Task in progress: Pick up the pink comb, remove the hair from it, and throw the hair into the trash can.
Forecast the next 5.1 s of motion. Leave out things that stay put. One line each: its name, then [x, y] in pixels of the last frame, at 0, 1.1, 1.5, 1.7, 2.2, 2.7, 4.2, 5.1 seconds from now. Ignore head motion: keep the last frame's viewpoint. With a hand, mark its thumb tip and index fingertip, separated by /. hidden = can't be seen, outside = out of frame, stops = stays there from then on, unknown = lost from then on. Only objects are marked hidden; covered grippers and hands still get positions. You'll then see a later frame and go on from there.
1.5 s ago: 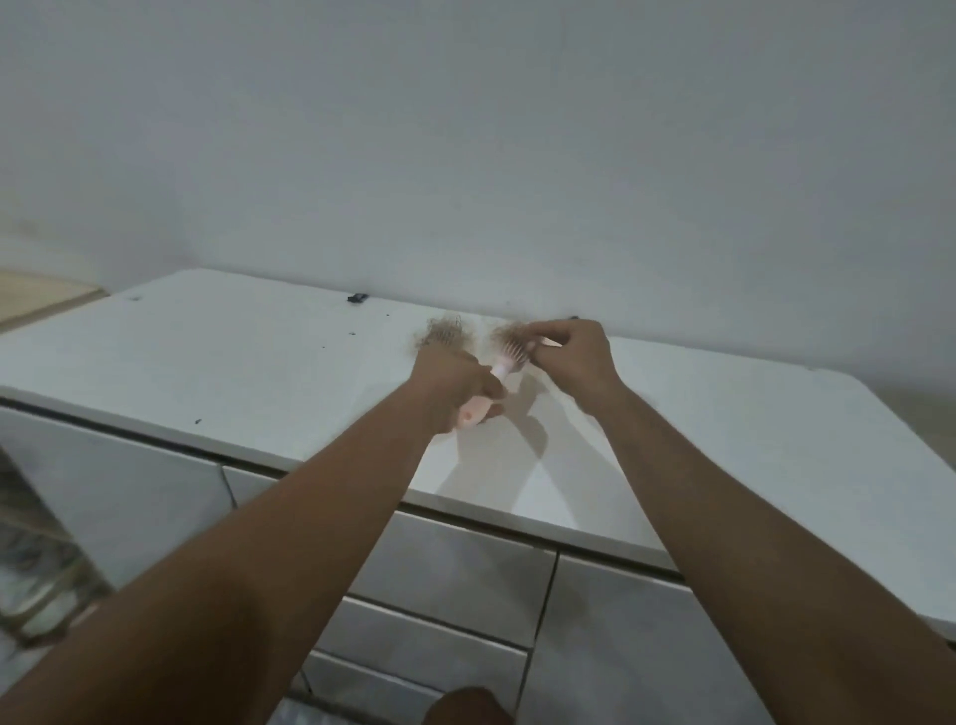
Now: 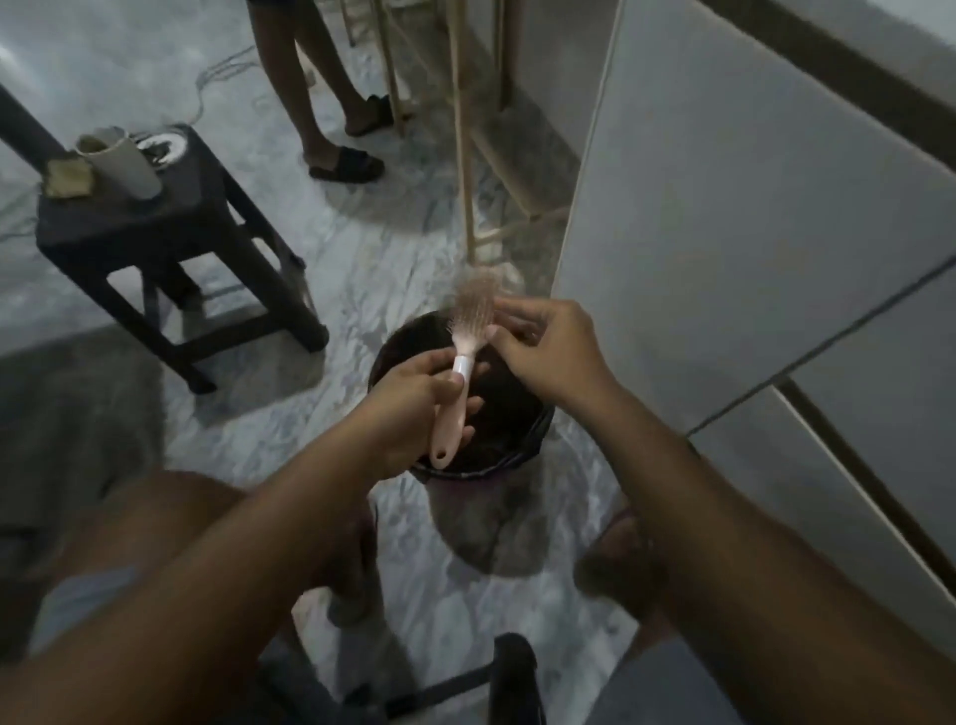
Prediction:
pink hairbrush: [463, 368] [374, 360] [403, 381] [405, 378] [397, 369] [417, 402] [418, 401] [399, 390]
clump of brown hair: [472, 297] [365, 316] [403, 335] [407, 335] [399, 320] [424, 351] [423, 356] [459, 370]
left hand: [459, 381]/[469, 352] [375, 376]/[388, 357] [403, 398]/[413, 374] [403, 398]/[412, 373] [395, 391]/[403, 367] [413, 416]/[422, 395] [414, 418]/[423, 398] [397, 407]/[406, 386]
right hand: [489, 332]/[489, 297] [499, 431]/[500, 426] [416, 356]/[415, 352] [439, 355]/[443, 364] [490, 416]/[497, 419] [409, 362]/[424, 325] [428, 343]/[429, 339] [494, 376]/[495, 367]

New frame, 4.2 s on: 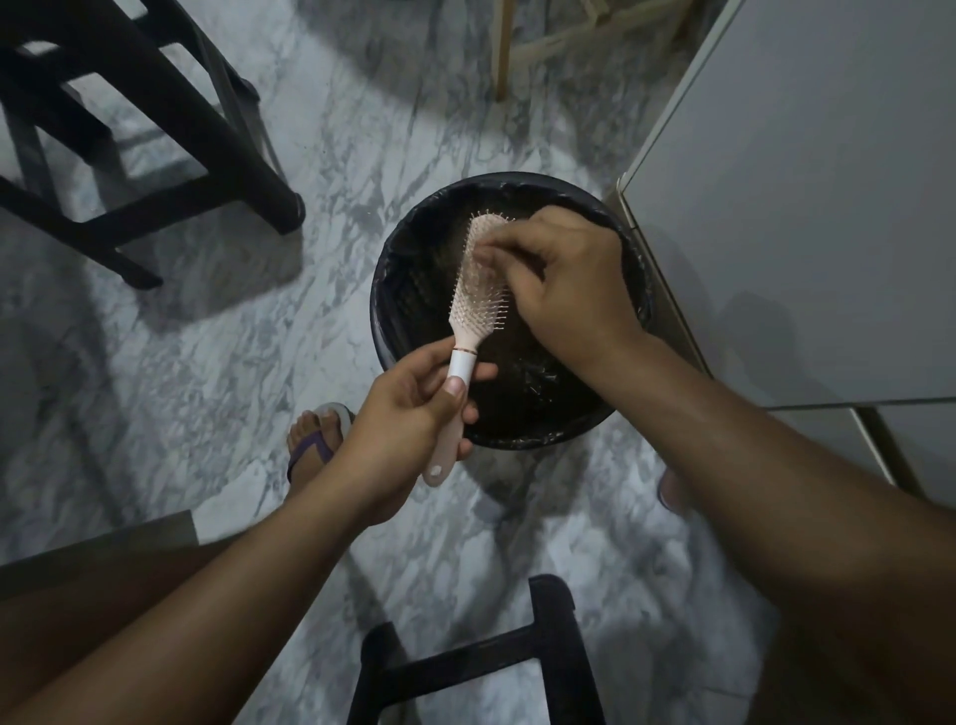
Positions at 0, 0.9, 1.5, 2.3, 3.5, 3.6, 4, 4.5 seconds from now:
pink hairbrush: [465, 348] [431, 327] [450, 341] [442, 329] [433, 324] [435, 321] [438, 323] [465, 346]
clump of brown hair: [475, 271] [523, 287] hidden hidden hidden hidden hidden hidden
left hand: [459, 379]/[472, 340] [429, 357]/[441, 319] [444, 370]/[454, 324] [441, 360]/[450, 324] [428, 356]/[449, 330] [429, 353]/[450, 329] [431, 354]/[450, 328] [459, 377]/[476, 346]
right hand: [485, 245]/[485, 236] [586, 302]/[581, 281] [482, 282]/[480, 250] [559, 288]/[553, 271] [546, 270]/[541, 235] [563, 268]/[546, 224] [531, 236]/[544, 231] [481, 265]/[489, 245]

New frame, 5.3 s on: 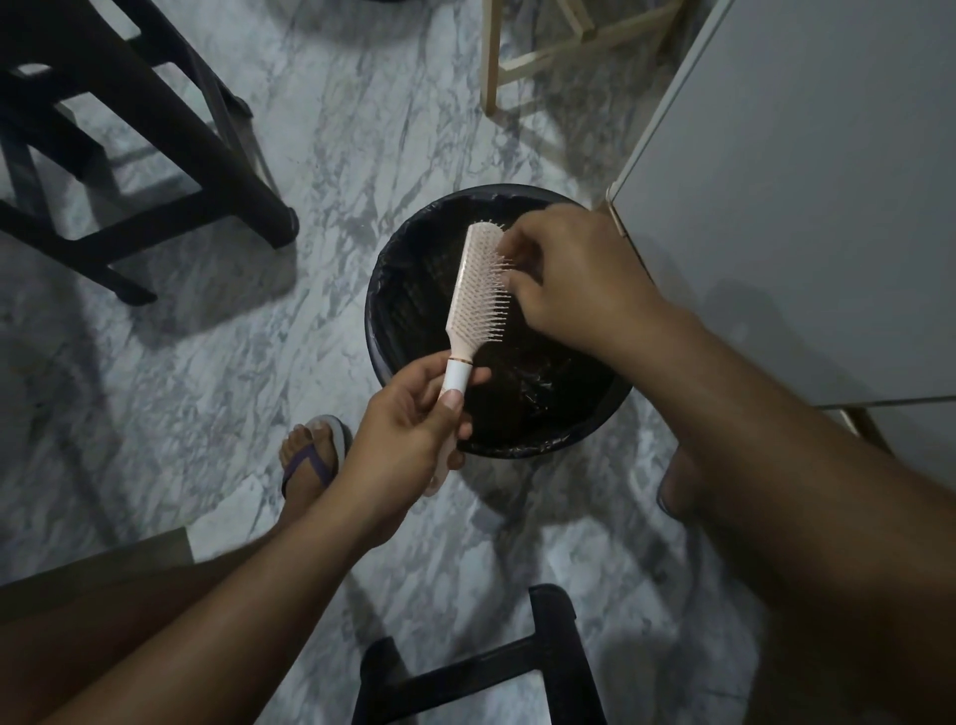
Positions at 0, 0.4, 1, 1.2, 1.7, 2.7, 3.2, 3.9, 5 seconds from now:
pink hairbrush: [460, 359] [463, 358] [452, 350] [458, 347] [442, 343] [460, 362] [446, 340] [472, 357] [446, 346]
left hand: [457, 392]/[470, 356] [456, 398]/[472, 354] [449, 386]/[469, 357] [457, 381]/[475, 356] [438, 372]/[457, 347] [455, 390]/[468, 361] [444, 375]/[463, 348] [464, 393]/[483, 363] [445, 380]/[462, 353]
right hand: [501, 272]/[500, 251] [499, 256]/[500, 246] [540, 204]/[542, 264] [456, 284]/[488, 304] [499, 204]/[509, 258] [474, 309]/[481, 302] [550, 296]/[535, 294] [495, 245]/[504, 212] [542, 283]/[537, 281]

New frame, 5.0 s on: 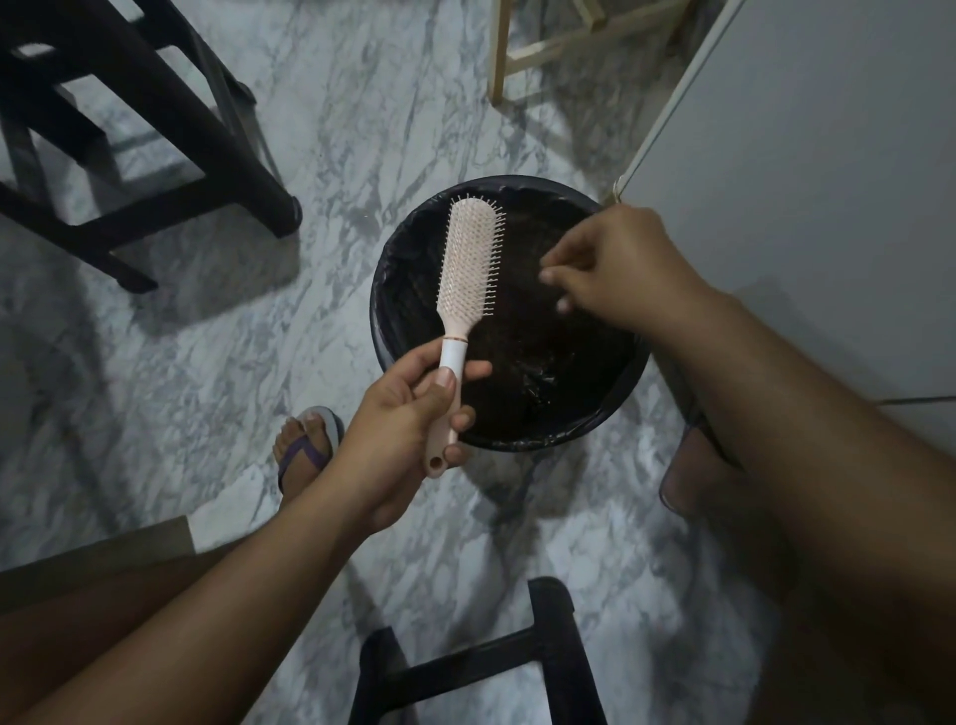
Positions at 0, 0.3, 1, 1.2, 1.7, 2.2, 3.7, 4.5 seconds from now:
pink hairbrush: [454, 338] [462, 343] [484, 356] [475, 360] [470, 348] [468, 323] stops
left hand: [452, 372]/[470, 345] [458, 378]/[478, 352] [480, 400]/[503, 365] [471, 400]/[493, 366] [470, 388]/[488, 350] [462, 372]/[483, 333] stops
right hand: [551, 276]/[546, 274] [557, 259]/[531, 242] [503, 262]/[505, 256] [517, 202]/[515, 208] [490, 278]/[506, 246] [518, 229]/[513, 230] [581, 166]/[578, 210] [543, 167]/[536, 221]

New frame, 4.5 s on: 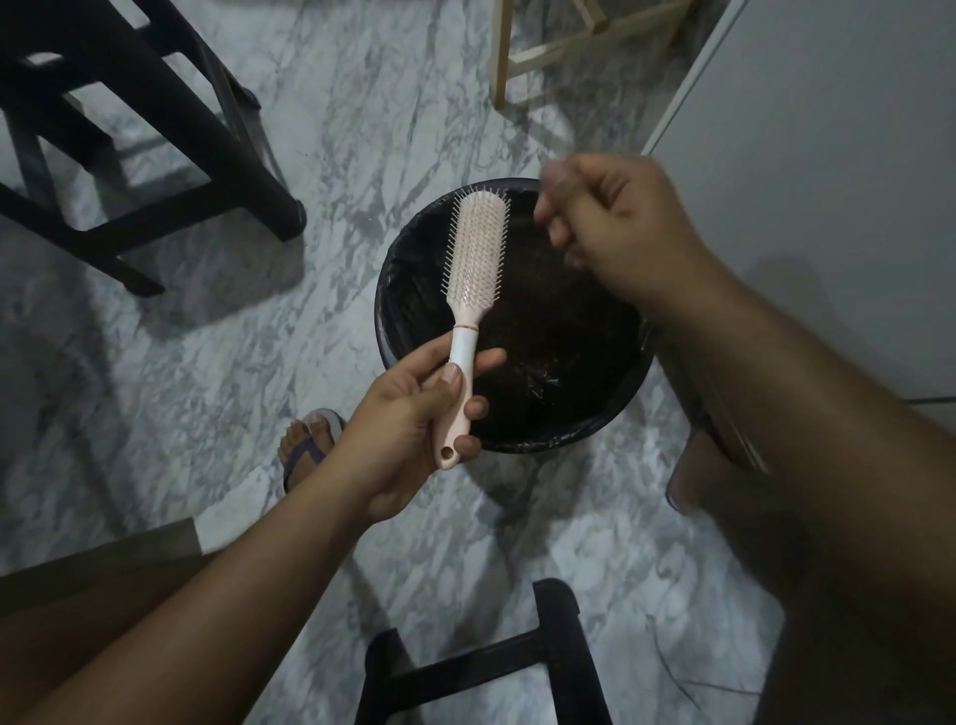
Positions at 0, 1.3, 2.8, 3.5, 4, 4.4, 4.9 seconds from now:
pink hairbrush: [466, 327] [466, 338] [481, 350] [474, 341] [485, 353] [487, 353] [477, 349]
left hand: [463, 373]/[483, 335] [463, 381]/[481, 346] [482, 392]/[506, 356] [470, 385]/[492, 347] [483, 392]/[504, 355] [484, 395]/[506, 360] [475, 391]/[494, 357]
right hand: [546, 170]/[539, 224] [529, 239]/[530, 241] [497, 285]/[499, 262] [562, 182]/[553, 198] [490, 301]/[487, 288] [487, 293]/[494, 285] [533, 243]/[535, 251]

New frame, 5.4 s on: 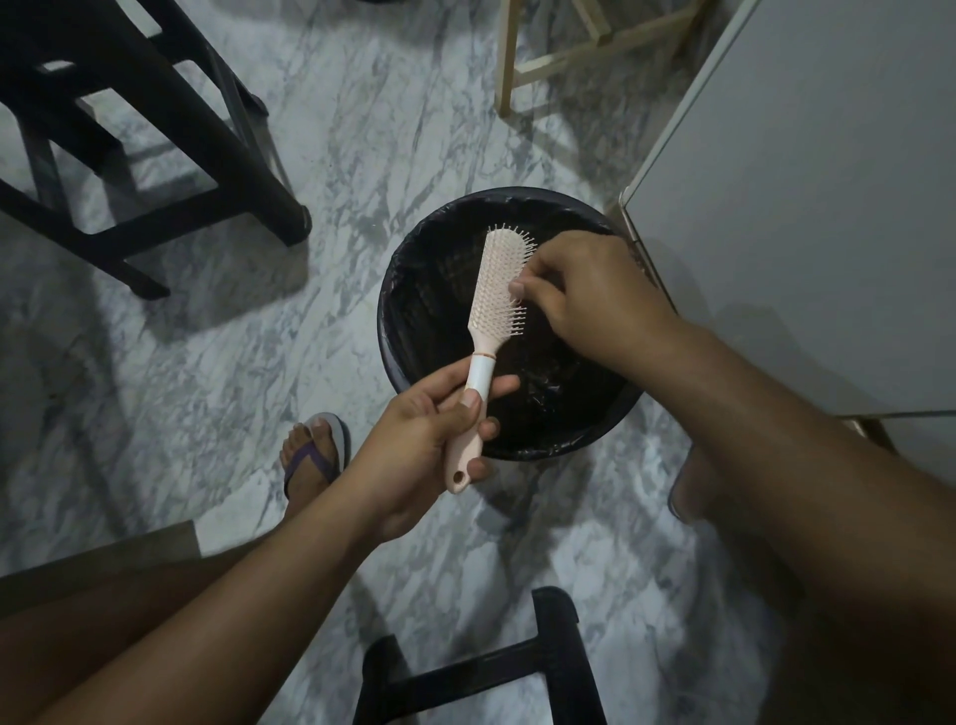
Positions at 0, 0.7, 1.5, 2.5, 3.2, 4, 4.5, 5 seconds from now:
pink hairbrush: [484, 356] [479, 352] [474, 330] [477, 347] [484, 351] [501, 356] [509, 366] [519, 384]
left hand: [480, 397]/[500, 361] [478, 395]/[496, 357] [476, 381]/[488, 338] [483, 391]/[494, 353] [489, 396]/[504, 361] [494, 407]/[516, 366] [503, 422]/[527, 377] [510, 439]/[530, 391]
right hand: [510, 281]/[525, 289] [505, 284]/[515, 298] [525, 265]/[524, 286] [474, 309]/[480, 295] [493, 288]/[497, 287] [512, 231]/[532, 165] [585, 149]/[577, 156] [500, 252]/[504, 248]

